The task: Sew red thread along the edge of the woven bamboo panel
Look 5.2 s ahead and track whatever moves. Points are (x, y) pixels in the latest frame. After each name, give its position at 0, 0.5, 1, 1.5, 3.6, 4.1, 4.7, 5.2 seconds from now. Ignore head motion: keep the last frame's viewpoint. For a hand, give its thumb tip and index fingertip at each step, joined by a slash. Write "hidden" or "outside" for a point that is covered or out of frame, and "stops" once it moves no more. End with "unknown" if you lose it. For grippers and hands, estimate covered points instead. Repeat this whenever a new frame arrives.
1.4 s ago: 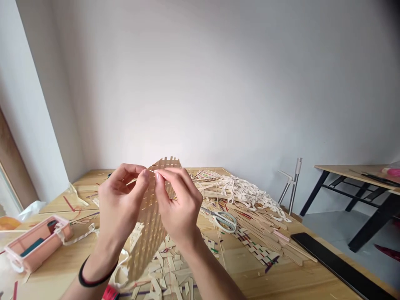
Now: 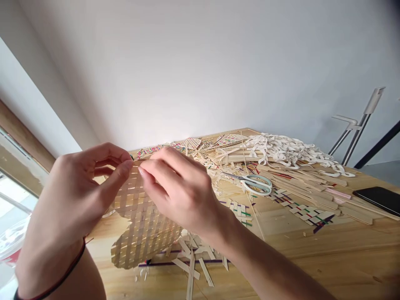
woven bamboo panel: (144, 218) (146, 216) (149, 216) (151, 218) hidden (153, 189) (175, 170) (234, 130)
needle with red thread: (137, 166) (137, 173) (141, 170) (143, 164) (278, 66) (180, 131) (200, 127) (284, 82)
right hand: (148, 167)/(144, 182) (143, 173)/(144, 189) (146, 171)/(143, 183) (149, 171)/(147, 182) (285, 66)/(263, 86) (180, 129)/(176, 137) (205, 124)/(198, 133) (316, 67)/(272, 117)

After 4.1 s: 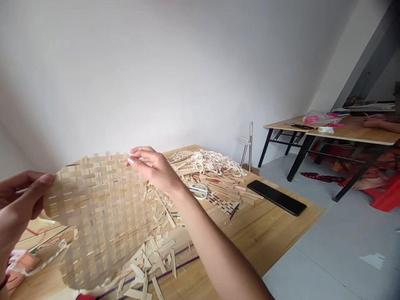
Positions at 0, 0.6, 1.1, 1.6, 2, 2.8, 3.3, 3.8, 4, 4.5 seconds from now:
woven bamboo panel: (100, 218) (123, 196) (164, 160) (156, 172) (154, 174) (154, 191) (134, 219) (129, 224) (124, 227) (121, 225)
needle with red thread: (127, 161) (142, 158) (183, 133) (169, 140) (167, 142) (157, 153) (141, 171) (136, 176) stops
white ribbon strip: (55, 253) (55, 253) (55, 253) (55, 253) (81, 252) (78, 218) (40, 239) (50, 235) (51, 234) (54, 233)
right hand: (127, 160)/(125, 165) (144, 156)/(142, 162) (192, 129)/(184, 151) (172, 137)/(170, 145) (169, 139)/(167, 148) (157, 152)/(156, 160) (141, 170)/(142, 178) (136, 176)/(138, 184) stops

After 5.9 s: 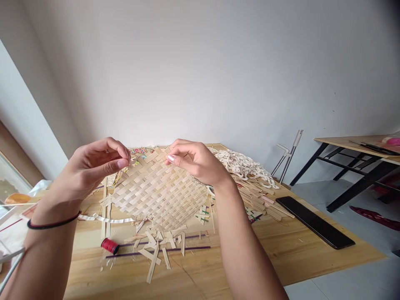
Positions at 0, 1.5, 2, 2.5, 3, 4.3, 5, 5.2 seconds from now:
woven bamboo panel: (159, 190) (164, 185) (164, 185) (165, 184) (166, 184) (161, 175) stops
needle with red thread: (166, 157) (163, 157) (162, 157) (164, 155) (164, 155) (176, 146) stops
white ribbon strip: (116, 219) (126, 219) (126, 219) (125, 220) (125, 219) (123, 221) (129, 212) (130, 210)
left hand: (128, 161)/(125, 160) (137, 159)/(135, 160) (137, 158)/(134, 161) (135, 159)/(135, 161) (132, 157)/(134, 157) (122, 149)/(120, 148) (127, 148)/(124, 148) (129, 149)/(127, 150)
right hand: (168, 159)/(167, 167) (164, 158)/(165, 167) (164, 158)/(164, 168) (165, 156)/(166, 165) (166, 156)/(166, 165) (178, 144)/(176, 154) stops

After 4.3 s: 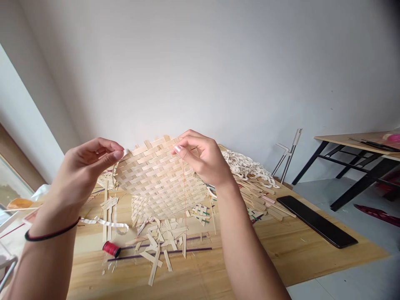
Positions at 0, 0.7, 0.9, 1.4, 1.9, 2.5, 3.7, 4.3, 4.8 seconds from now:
woven bamboo panel: (160, 178) (160, 178) (161, 178) (163, 178) (171, 179) (159, 185) (154, 192) (147, 195) (140, 199)
needle with red thread: (174, 148) (174, 147) (174, 147) (174, 148) (175, 150) (154, 156) (146, 157) (143, 161) (133, 160)
white ribbon strip: (124, 223) (129, 214) (130, 213) (130, 213) (132, 218) (132, 217) (131, 218) (126, 220) (116, 223)
left hand: (122, 153)/(120, 152) (126, 152)/(124, 152) (129, 152)/(126, 154) (132, 160)/(128, 164) (138, 170)/(137, 174) (140, 165)/(139, 169) (140, 167)/(142, 169) (136, 165)/(138, 168) (131, 162)/(132, 167)
right hand: (176, 147)/(174, 157) (176, 146)/(175, 157) (176, 147)/(174, 156) (177, 147)/(175, 157) (176, 150)/(177, 161) (160, 154)/(159, 163) (147, 156)/(146, 164) (145, 158)/(143, 164) (142, 163)/(129, 166)

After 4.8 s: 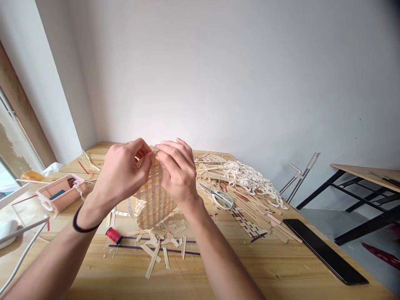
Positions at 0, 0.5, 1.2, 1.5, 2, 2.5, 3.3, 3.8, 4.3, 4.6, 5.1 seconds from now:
woven bamboo panel: (155, 192) (152, 192) (159, 188) (162, 188) (162, 188) (163, 189) (160, 206) (158, 182) (154, 180) (165, 187) (174, 198)
needle with red thread: (154, 152) (152, 152) (153, 153) (160, 149) (164, 149) (164, 148) (157, 153) (165, 151) (166, 148) (190, 146) (174, 158)
white ribbon strip: (130, 210) (129, 210) (133, 207) (135, 206) (136, 206) (135, 206) (127, 213) (125, 213) (119, 214) (128, 211) (139, 204)
left hand: (151, 154)/(151, 159) (149, 156)/(151, 160) (151, 152)/(151, 157) (156, 152)/(154, 157) (158, 153)/(155, 161) (158, 155)/(157, 160) (156, 153)/(156, 164) (157, 152)/(160, 154) (158, 154)/(162, 155) (161, 158)/(165, 163) (163, 162)/(166, 170)
right hand: (163, 157)/(150, 158) (158, 159)/(144, 157) (157, 157)/(151, 157) (162, 152)/(159, 156) (168, 149)/(162, 154) (167, 149)/(161, 155) (162, 155)/(154, 156) (167, 157)/(161, 154) (170, 157)/(166, 159) (198, 142)/(189, 153) (177, 161)/(174, 154)

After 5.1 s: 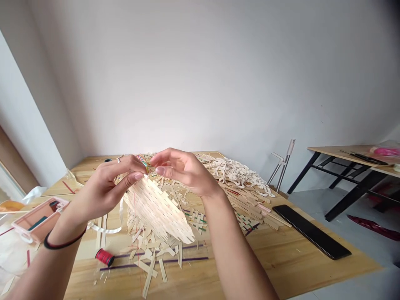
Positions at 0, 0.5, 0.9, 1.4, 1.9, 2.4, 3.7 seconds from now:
woven bamboo panel: (156, 208) (157, 204) (156, 203) (156, 204) (153, 210) (152, 207) (146, 211)
needle with red thread: (152, 168) (147, 168) (146, 167) (146, 164) (159, 154) (173, 142) (217, 134)
white ribbon strip: (119, 221) (122, 220) (121, 220) (121, 221) (123, 219) (118, 220) (110, 220)
left hand: (142, 174)/(146, 181) (142, 171)/(143, 172) (141, 170)/(143, 172) (141, 171)/(143, 175) (137, 172)/(138, 177) (137, 170)/(139, 175) (134, 171)/(136, 177)
right hand: (154, 171)/(152, 164) (147, 169)/(148, 169) (141, 168)/(147, 169) (147, 162)/(147, 167) (164, 145)/(165, 152) (177, 143)/(177, 137) (223, 124)/(223, 131)

